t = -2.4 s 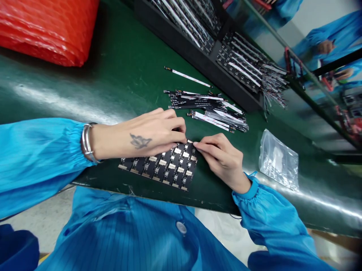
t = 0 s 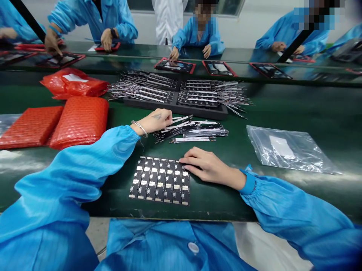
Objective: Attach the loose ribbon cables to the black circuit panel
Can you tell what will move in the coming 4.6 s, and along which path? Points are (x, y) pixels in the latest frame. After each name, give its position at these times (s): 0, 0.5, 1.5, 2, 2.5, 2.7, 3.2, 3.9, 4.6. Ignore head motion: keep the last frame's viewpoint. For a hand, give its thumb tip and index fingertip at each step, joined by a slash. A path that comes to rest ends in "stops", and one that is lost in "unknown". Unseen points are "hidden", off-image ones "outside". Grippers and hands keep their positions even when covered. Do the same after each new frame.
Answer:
white and black ribbon cable: (181, 120) (202, 142) (186, 150) (204, 165) (201, 161) stops
left hand: (171, 122)/(169, 123) (192, 148)/(188, 151) (173, 152)/(169, 156) (181, 161)/(178, 169) (160, 166)/(169, 162) stops
right hand: (186, 168)/(180, 163) (197, 152)/(194, 143) (196, 153)/(193, 151) (190, 166)/(182, 167) (181, 164)/(175, 164) (181, 164)/(175, 163) (185, 166)/(176, 164) stops

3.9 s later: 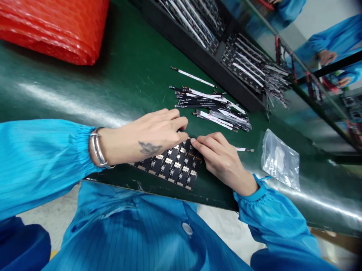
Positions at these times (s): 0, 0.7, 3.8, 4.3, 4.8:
white and black ribbon cable: (222, 145) (219, 147) (215, 152) stops
left hand: (178, 138)/(180, 138) (174, 138)/(182, 138) (206, 83)/(203, 87) (210, 82)/(206, 86) (204, 87)/(200, 89)

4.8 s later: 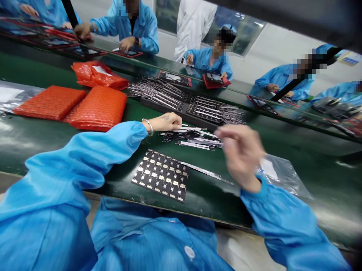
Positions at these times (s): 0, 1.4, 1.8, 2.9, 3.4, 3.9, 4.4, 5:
white and black ribbon cable: hidden (189, 129) (189, 133) (191, 137) (192, 133) (189, 132) (190, 141) (188, 150)
left hand: (178, 128)/(178, 130) (184, 131)/(178, 135) (182, 130)/(177, 134) (182, 136)/(183, 135) (187, 130)/(189, 132) (178, 134)/(176, 137) (180, 135)/(175, 143) (178, 149)/(172, 154)
right hand: (211, 138)/(206, 129) (194, 136)/(193, 138) (193, 137)/(192, 138) (191, 139)/(190, 138) (190, 137)/(188, 136) (242, 110)/(241, 110) (190, 143)/(187, 142) (183, 155)/(179, 152)

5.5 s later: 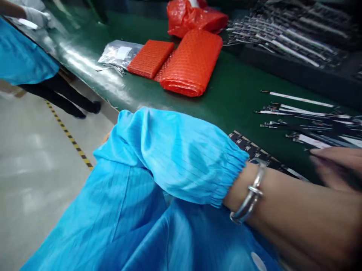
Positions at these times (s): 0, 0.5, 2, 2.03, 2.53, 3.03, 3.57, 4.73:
black circuit panel: (255, 153) (255, 153) (255, 153) (255, 153) (255, 153) (227, 170) (248, 173) (265, 183)
white and black ribbon cable: (342, 172) (347, 187) (344, 180) (344, 180) (337, 179) outside hidden hidden

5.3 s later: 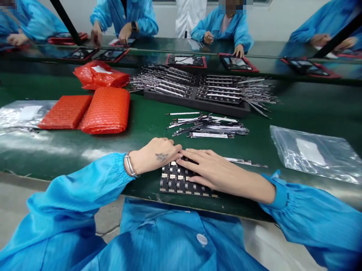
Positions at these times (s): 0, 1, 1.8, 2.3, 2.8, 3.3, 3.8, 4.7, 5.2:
white and black ribbon cable: hidden (203, 118) (222, 133) (194, 138) (194, 153) (192, 155) (192, 155) (193, 153) (203, 151)
left hand: (180, 155)/(172, 153) (185, 127)/(181, 128) (189, 142)/(184, 141) (191, 145)/(187, 149) (189, 152)/(185, 155) (179, 156)/(180, 155) (179, 156)/(180, 155) (178, 155)/(180, 155) (179, 153)/(180, 152)
right hand: (190, 178)/(177, 163) (189, 164)/(182, 151) (204, 134)/(199, 137) (200, 152)/(194, 144) (199, 154)/(191, 154) (194, 157)/(186, 157) (195, 159)/(187, 158) (195, 158)/(184, 157) (196, 159)/(189, 161)

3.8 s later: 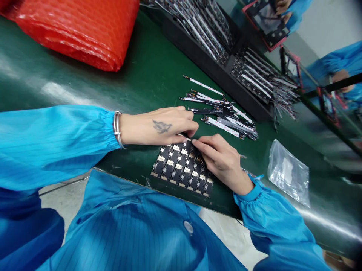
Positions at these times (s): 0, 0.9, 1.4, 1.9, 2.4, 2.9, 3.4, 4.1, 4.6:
white and black ribbon cable: (218, 149) (224, 149) (239, 151) (244, 164) (244, 164) (244, 164) (244, 164) hidden hidden
white and black ribbon cable: hidden hidden hidden (216, 100) (223, 89) (254, 116) (223, 117) (229, 147) (209, 147)
left hand: (187, 139)/(187, 139) (186, 139)/(186, 139) (187, 136)/(187, 135) (196, 110)/(193, 106) (198, 95)/(195, 98) (211, 124)/(207, 123) (227, 99)/(212, 103) (212, 135)/(203, 142) (173, 137)/(181, 134)
right hand: (202, 149)/(193, 145) (202, 148)/(191, 143) (204, 150)/(193, 148) (202, 151)/(192, 146) (215, 129)/(213, 113) (258, 111)/(235, 111) (228, 128)/(214, 133) (216, 142)/(209, 139) (191, 141)/(183, 140)

